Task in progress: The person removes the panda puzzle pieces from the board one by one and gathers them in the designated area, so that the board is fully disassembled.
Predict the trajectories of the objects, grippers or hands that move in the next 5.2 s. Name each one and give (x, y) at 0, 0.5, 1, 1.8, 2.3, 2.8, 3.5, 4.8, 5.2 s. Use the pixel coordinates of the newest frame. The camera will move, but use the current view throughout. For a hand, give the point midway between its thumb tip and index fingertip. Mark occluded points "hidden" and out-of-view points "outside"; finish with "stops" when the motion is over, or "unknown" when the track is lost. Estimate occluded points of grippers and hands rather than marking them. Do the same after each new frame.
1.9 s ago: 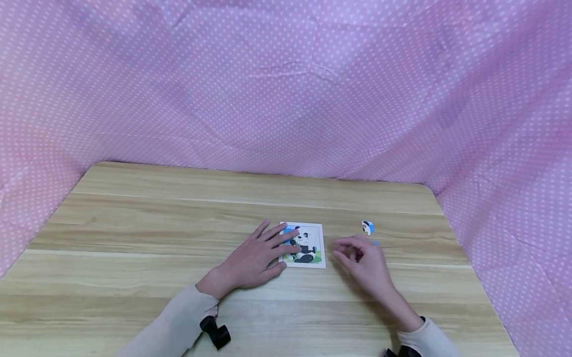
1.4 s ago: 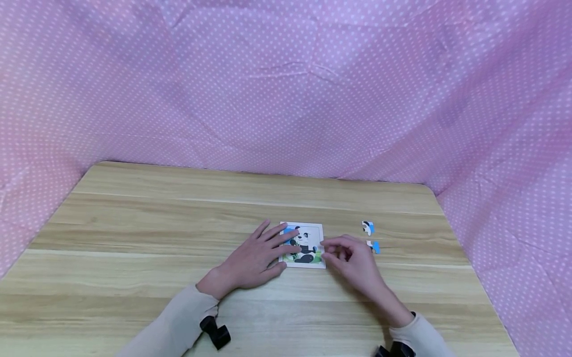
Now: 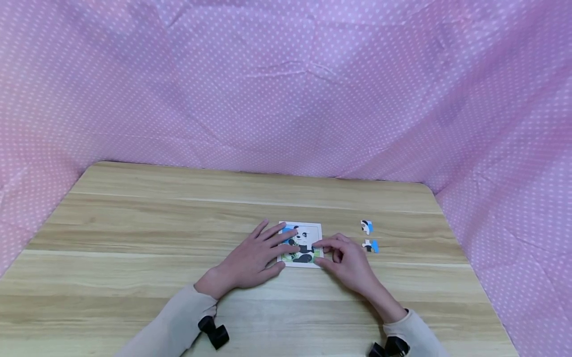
green and black puzzle piece: (314, 256) (313, 254) (314, 254) (316, 254) (320, 254) (328, 258) (348, 262) (375, 267) (377, 266)
right hand: (312, 257) (313, 256) (314, 255) (319, 250) (323, 247) (331, 252) (353, 256) (380, 260) (386, 260)

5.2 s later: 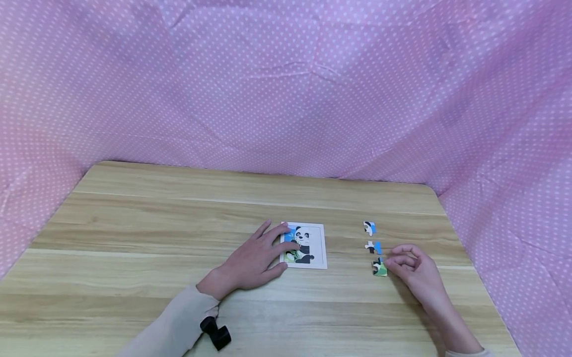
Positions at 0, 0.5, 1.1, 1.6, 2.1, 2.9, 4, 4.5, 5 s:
right hand: (389, 261) (388, 258) (387, 259) (387, 257) (372, 254) (332, 246) (311, 235) stops

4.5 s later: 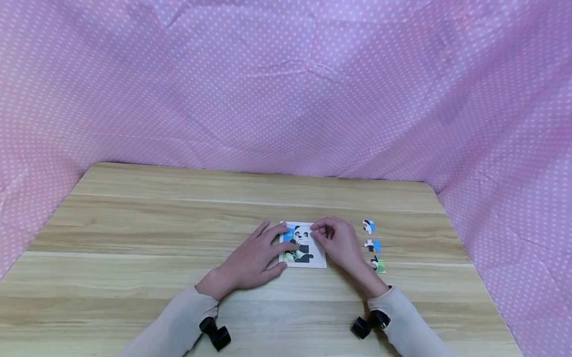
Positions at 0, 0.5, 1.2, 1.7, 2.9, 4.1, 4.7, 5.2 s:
panda face puzzle piece: (302, 232) (302, 232) (302, 232) (302, 230) (302, 231) (323, 225) (338, 223) (345, 222)
right hand: (311, 234) (309, 235) (310, 232) (309, 231) (309, 232) (332, 228) (349, 225) (355, 224)

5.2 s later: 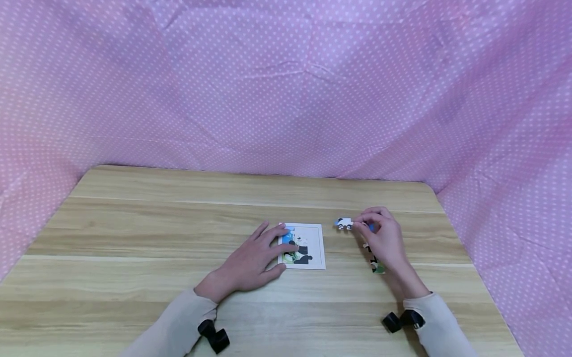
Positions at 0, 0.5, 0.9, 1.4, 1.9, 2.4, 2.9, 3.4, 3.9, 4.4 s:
right hand: (355, 225) (358, 226) (359, 226) (361, 226) (361, 226) (362, 224) (361, 223) (352, 224) (331, 234) (314, 239)

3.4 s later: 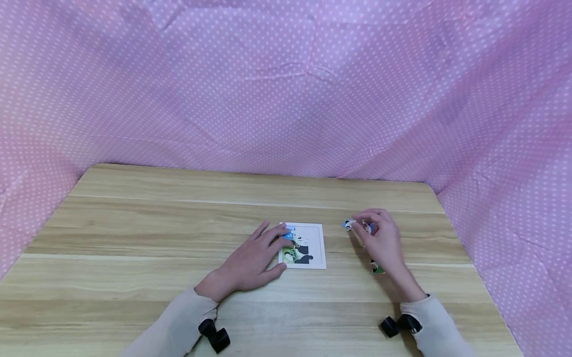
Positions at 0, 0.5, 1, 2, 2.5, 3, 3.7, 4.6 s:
right hand: (353, 223) (332, 234) (315, 238) (309, 246) (309, 245) (305, 243) stops

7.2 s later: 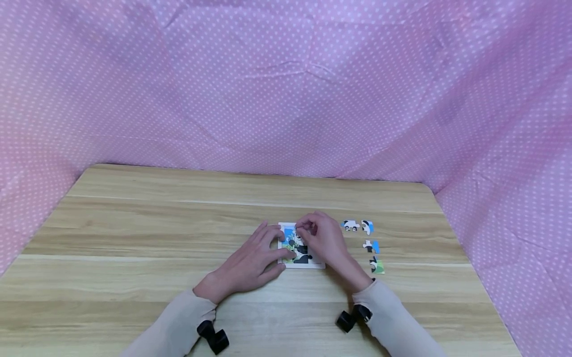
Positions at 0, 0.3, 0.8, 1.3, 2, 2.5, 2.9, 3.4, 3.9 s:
blue sky corner puzzle piece: (290, 233) (289, 232) (289, 233) (291, 231) (300, 224) (323, 221) (333, 219) (334, 224) (334, 225)
right hand: (295, 231) (293, 231) (293, 231) (294, 228) (304, 221) (327, 220) (338, 218) (339, 221) (338, 223)

